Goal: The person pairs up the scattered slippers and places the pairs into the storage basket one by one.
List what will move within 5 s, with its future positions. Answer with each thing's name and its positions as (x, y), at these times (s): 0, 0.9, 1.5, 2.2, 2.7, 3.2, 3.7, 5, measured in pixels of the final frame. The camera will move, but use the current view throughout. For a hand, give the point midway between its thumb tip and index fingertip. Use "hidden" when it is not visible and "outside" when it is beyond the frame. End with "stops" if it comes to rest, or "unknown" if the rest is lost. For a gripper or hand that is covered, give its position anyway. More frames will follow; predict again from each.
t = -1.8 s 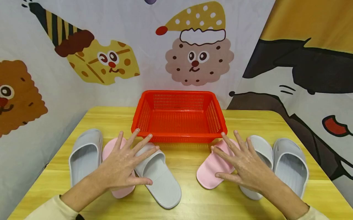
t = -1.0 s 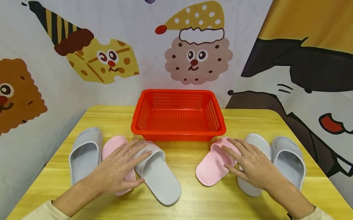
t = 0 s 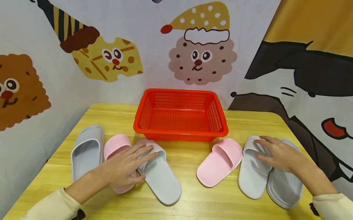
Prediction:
pale gray ribbed slipper: (158, 173) (158, 173) (158, 173) (158, 173) (159, 172) (164, 173) (165, 176) (169, 170)
pale gray ribbed slipper: (254, 168) (254, 168) (254, 168) (254, 164) (253, 160) (251, 160) (247, 161) (233, 165)
left hand: (151, 166) (151, 162) (154, 162) (154, 164) (154, 163) (160, 162) stops
right hand: (256, 150) (255, 146) (257, 147) (260, 145) (260, 141) (257, 140) (255, 140) (245, 140)

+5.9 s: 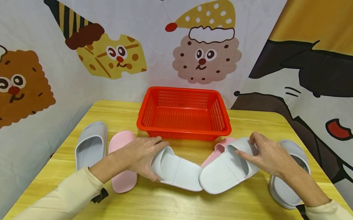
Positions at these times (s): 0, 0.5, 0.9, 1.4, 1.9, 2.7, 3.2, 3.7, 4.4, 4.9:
pale gray ribbed slipper: (170, 169) (168, 169) (167, 168) (166, 168) (167, 167) (160, 163) (160, 162) (160, 162) (163, 164) (165, 165)
pale gray ribbed slipper: (232, 166) (227, 169) (223, 169) (218, 167) (213, 167) (203, 165) (200, 164) (197, 164) (192, 164) (192, 164)
right hand: (246, 149) (242, 160) (240, 164) (234, 165) (230, 165) (218, 164) (216, 164) unknown

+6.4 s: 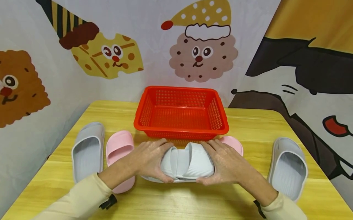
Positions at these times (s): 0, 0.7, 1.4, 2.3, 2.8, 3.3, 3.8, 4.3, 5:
right hand: (200, 162) (196, 161) (198, 161) (197, 161) (196, 162) (193, 162) (191, 161) stops

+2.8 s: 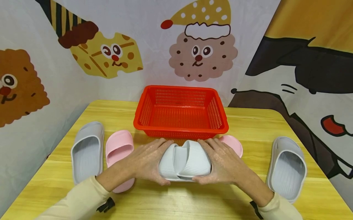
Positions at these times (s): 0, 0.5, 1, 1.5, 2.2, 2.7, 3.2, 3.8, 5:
pale gray ribbed slipper: (169, 165) (169, 164) (168, 164) (167, 163) (168, 162) (166, 162) (165, 162) (164, 159) (163, 157)
pale gray ribbed slipper: (186, 161) (185, 161) (184, 160) (183, 159) (183, 158) (186, 157) (186, 157) (186, 154) (186, 151)
left hand: (173, 163) (174, 164) (173, 162) (172, 161) (172, 160) (171, 159) (170, 160) (169, 157) (169, 154)
right hand: (196, 161) (192, 161) (190, 160) (189, 159) (190, 158) (194, 145) (206, 126) (217, 119) (219, 121)

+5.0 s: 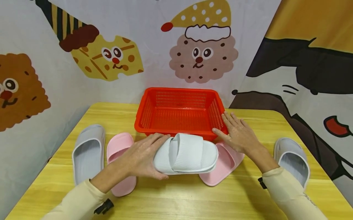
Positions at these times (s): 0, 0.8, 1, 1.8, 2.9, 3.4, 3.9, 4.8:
pale gray ribbed slipper: (164, 159) (166, 156) (167, 154) (166, 148) (167, 131) (169, 122) (168, 116) (169, 111)
pale gray ribbed slipper: (187, 153) (190, 151) (190, 149) (190, 142) (189, 125) (191, 115) (189, 108) (186, 105)
left hand: (170, 157) (172, 154) (172, 151) (172, 145) (173, 130) (175, 121) (174, 114) (173, 111)

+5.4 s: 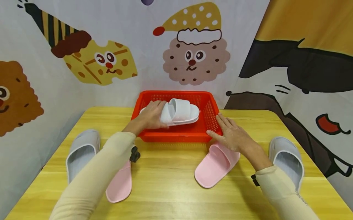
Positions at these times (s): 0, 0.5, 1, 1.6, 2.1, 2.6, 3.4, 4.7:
left hand: (168, 115) (169, 116) (170, 116) (171, 115) (170, 115) (170, 112) (162, 110) (150, 126)

